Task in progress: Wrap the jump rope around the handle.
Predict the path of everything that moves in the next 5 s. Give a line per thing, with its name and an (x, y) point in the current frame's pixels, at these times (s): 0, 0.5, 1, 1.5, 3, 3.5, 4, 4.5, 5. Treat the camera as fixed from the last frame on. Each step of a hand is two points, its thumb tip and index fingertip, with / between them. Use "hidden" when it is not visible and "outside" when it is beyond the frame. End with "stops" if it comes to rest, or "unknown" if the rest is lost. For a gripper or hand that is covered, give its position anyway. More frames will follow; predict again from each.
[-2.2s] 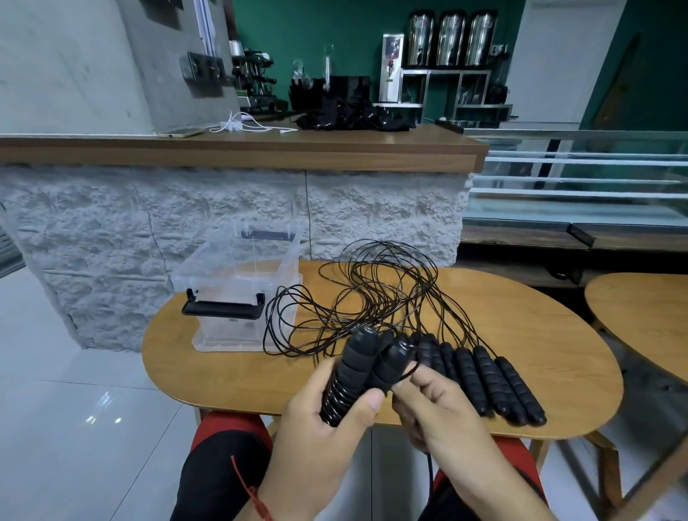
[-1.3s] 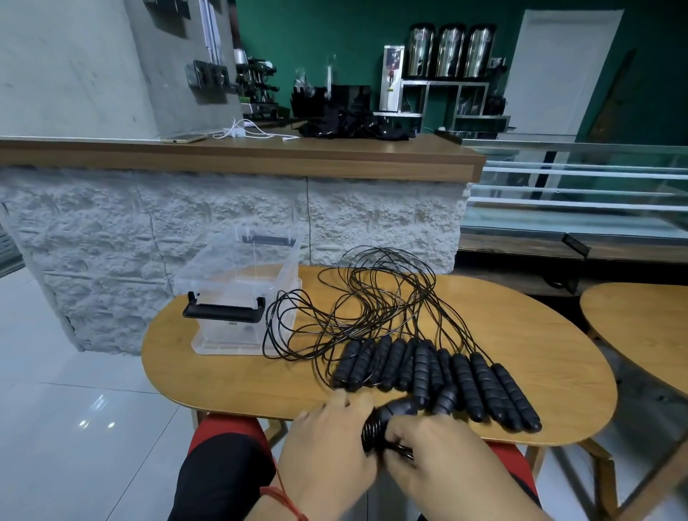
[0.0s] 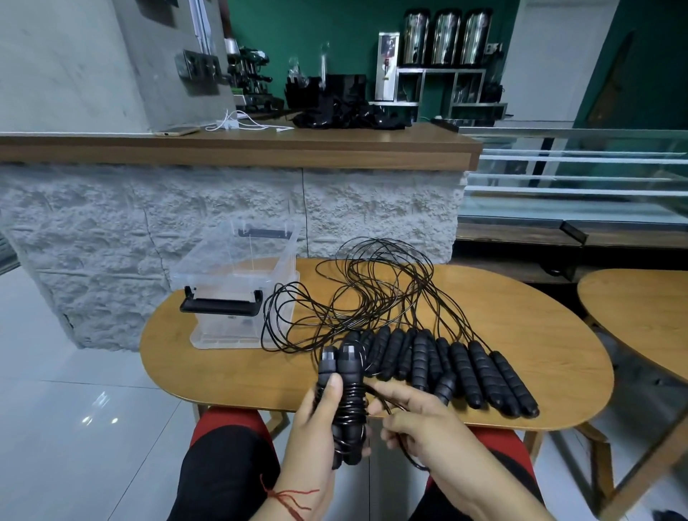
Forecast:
black jump rope with foam handles: (343, 404) (329, 396) (334, 397) (345, 397) (343, 399) (349, 403) (353, 423) (354, 446) (336, 411)
left hand: (342, 377)/(356, 379) (324, 370)/(330, 366) (333, 368)/(350, 382) (347, 367)/(371, 382) (332, 372)/(365, 394) (347, 371)/(374, 387) (364, 378)/(374, 392) (362, 395)/(384, 417) (336, 372)/(368, 390)
right hand: (380, 422)/(360, 389) (363, 421)/(347, 393) (356, 424)/(378, 379) (405, 361)/(395, 353) (355, 454)/(335, 411) (353, 431)/(346, 414) (367, 429)/(362, 429) (359, 440)/(354, 439) (346, 423)/(336, 410)

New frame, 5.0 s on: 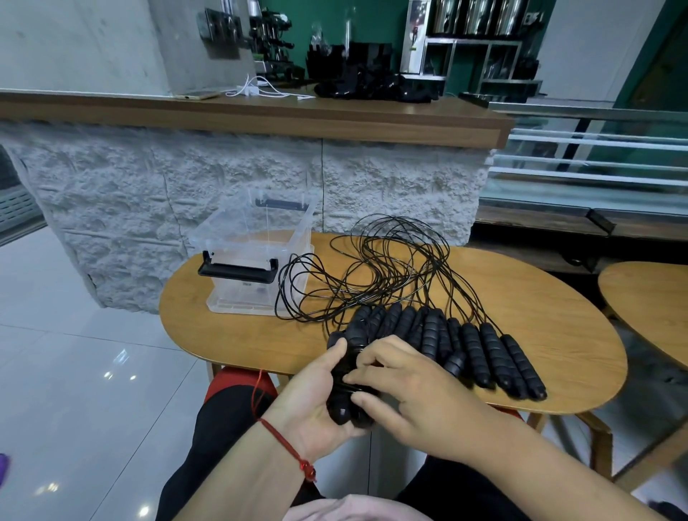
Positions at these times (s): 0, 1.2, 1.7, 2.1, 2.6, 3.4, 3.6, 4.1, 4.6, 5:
black jump rope with foam handles: (347, 376) (345, 355) (357, 365) (349, 362) (329, 344) (329, 339) (336, 340) (341, 333) stops
left hand: (349, 340)/(379, 359) (333, 323)/(365, 338) (360, 332)/(364, 336) (351, 325)/(367, 337) (327, 316)/(340, 325) (323, 309)/(335, 319) (331, 313)/(344, 319) (341, 301)/(346, 310) (338, 300)/(346, 307) (335, 304)/(353, 315)
right hand: (357, 388)/(347, 375) (362, 364)/(358, 335) (361, 359)/(347, 315) (356, 367)/(349, 347) (342, 374)/(332, 369) (335, 375)/(332, 359) (341, 366)/(341, 359) (350, 353)/(347, 355) (349, 349)/(346, 360) (342, 363)/(363, 361)

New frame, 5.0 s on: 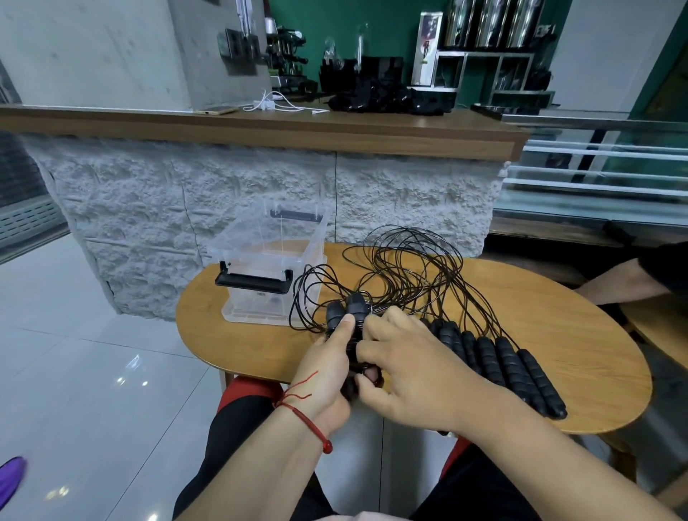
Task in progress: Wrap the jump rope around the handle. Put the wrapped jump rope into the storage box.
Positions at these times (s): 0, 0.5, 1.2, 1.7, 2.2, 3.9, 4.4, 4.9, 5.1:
black jump rope with foam handles: (354, 342) (349, 341) (339, 307) (329, 306) (366, 321) (282, 230) (282, 244) (282, 257) (275, 247)
left hand: (351, 317)/(367, 327) (342, 313)/(367, 328) (335, 292)/(331, 293) (339, 312)/(315, 287) (344, 282)/(379, 297) (233, 212)/(233, 211) (231, 228)/(236, 221) (230, 229)/(234, 223) (237, 220)/(234, 213)
right hand: (358, 376)/(380, 375) (363, 355)/(355, 337) (355, 346)/(366, 368) (366, 312)/(368, 331) (364, 318)/(352, 309) (288, 224)/(288, 211) unknown

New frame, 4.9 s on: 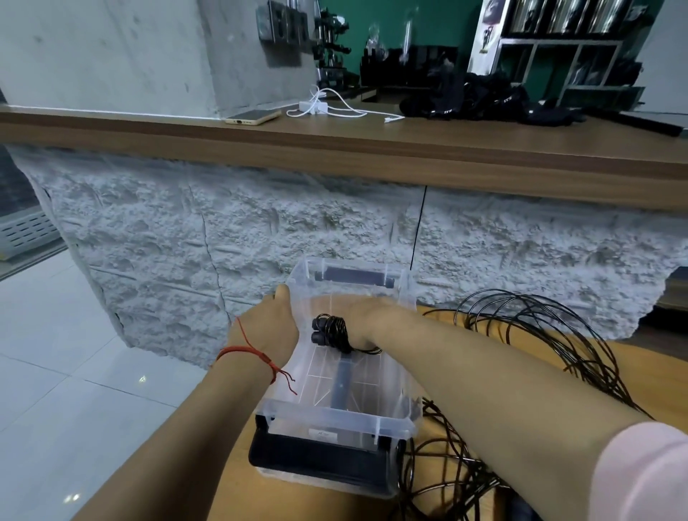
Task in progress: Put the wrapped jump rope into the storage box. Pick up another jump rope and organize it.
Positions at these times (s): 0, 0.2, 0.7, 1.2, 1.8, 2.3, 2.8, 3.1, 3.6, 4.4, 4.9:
black jump rope with foam handles: (339, 333) (338, 334) (372, 363) stops
left hand: (272, 316)/(278, 303) (285, 305)/(278, 287) (522, 378)/(506, 377) outside/(604, 504) outside outside outside outside outside outside outside
right hand: (355, 332)/(357, 330) (350, 325)/(357, 328) (594, 402)/(589, 395) outside outside outside outside outside outside outside outside

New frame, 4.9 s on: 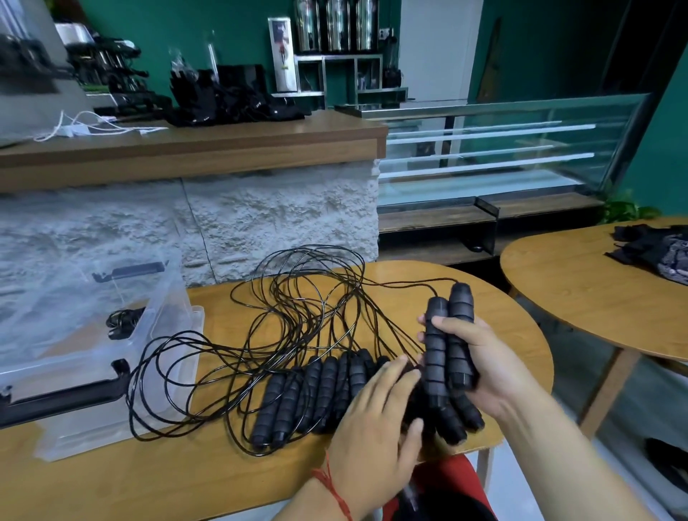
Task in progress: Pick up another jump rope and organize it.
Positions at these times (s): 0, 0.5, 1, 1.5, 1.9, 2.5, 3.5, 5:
black jump rope with foam handles: (449, 346) (424, 352) (396, 426) (383, 457) (370, 403) (243, 259) outside (404, 133)
left hand: (420, 416)/(418, 368) (350, 265)/(395, 286) (270, 166)/(287, 174) (187, 49)/(210, 68) (199, 32)/(235, 69) (171, 52)/(223, 117) (91, 6)/outside (210, 136)/(202, 178)
right hand: (431, 321)/(424, 314) (400, 375)/(389, 330) (371, 429)/(352, 366) (371, 449)/(343, 403) (360, 313)/(363, 295) (259, 235)/(271, 215) outside (377, 102)/(384, 124)

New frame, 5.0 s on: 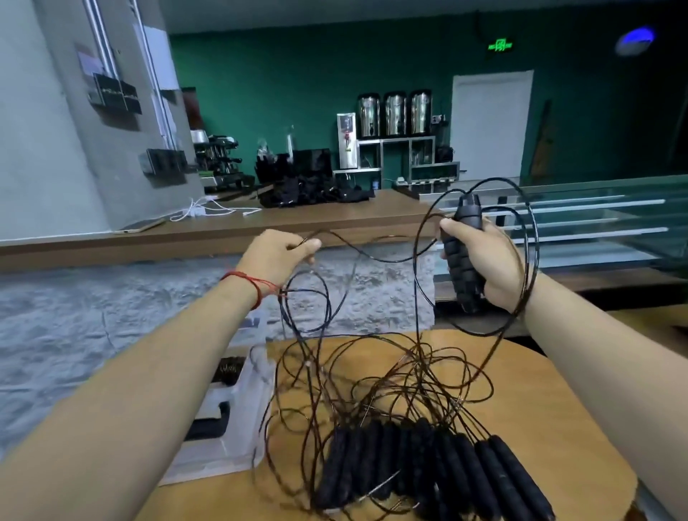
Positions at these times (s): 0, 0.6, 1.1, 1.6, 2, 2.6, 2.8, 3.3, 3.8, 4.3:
black jump rope with foam handles: (464, 256) (471, 251) (451, 225) (472, 195) (515, 261) (562, 220) (613, 202) (558, 226) (458, 382) (412, 411)
left hand: (317, 239)/(308, 267) (304, 252)/(299, 270) (381, 288)/(379, 290) (389, 284)/(395, 278) (353, 319)/(330, 330) (320, 295)/(309, 306) (301, 282)/(292, 293) (298, 253)/(309, 256) (338, 349)/(338, 339) (402, 425)/(404, 425)
right hand: (440, 219)/(445, 231) (452, 213)/(444, 225) (427, 188)/(419, 194) (449, 140)/(423, 161) (491, 298)/(491, 281) (543, 248)/(547, 230) (562, 202)/(581, 205) (525, 201)/(539, 206) (434, 359)/(426, 366) (392, 389)/(383, 379)

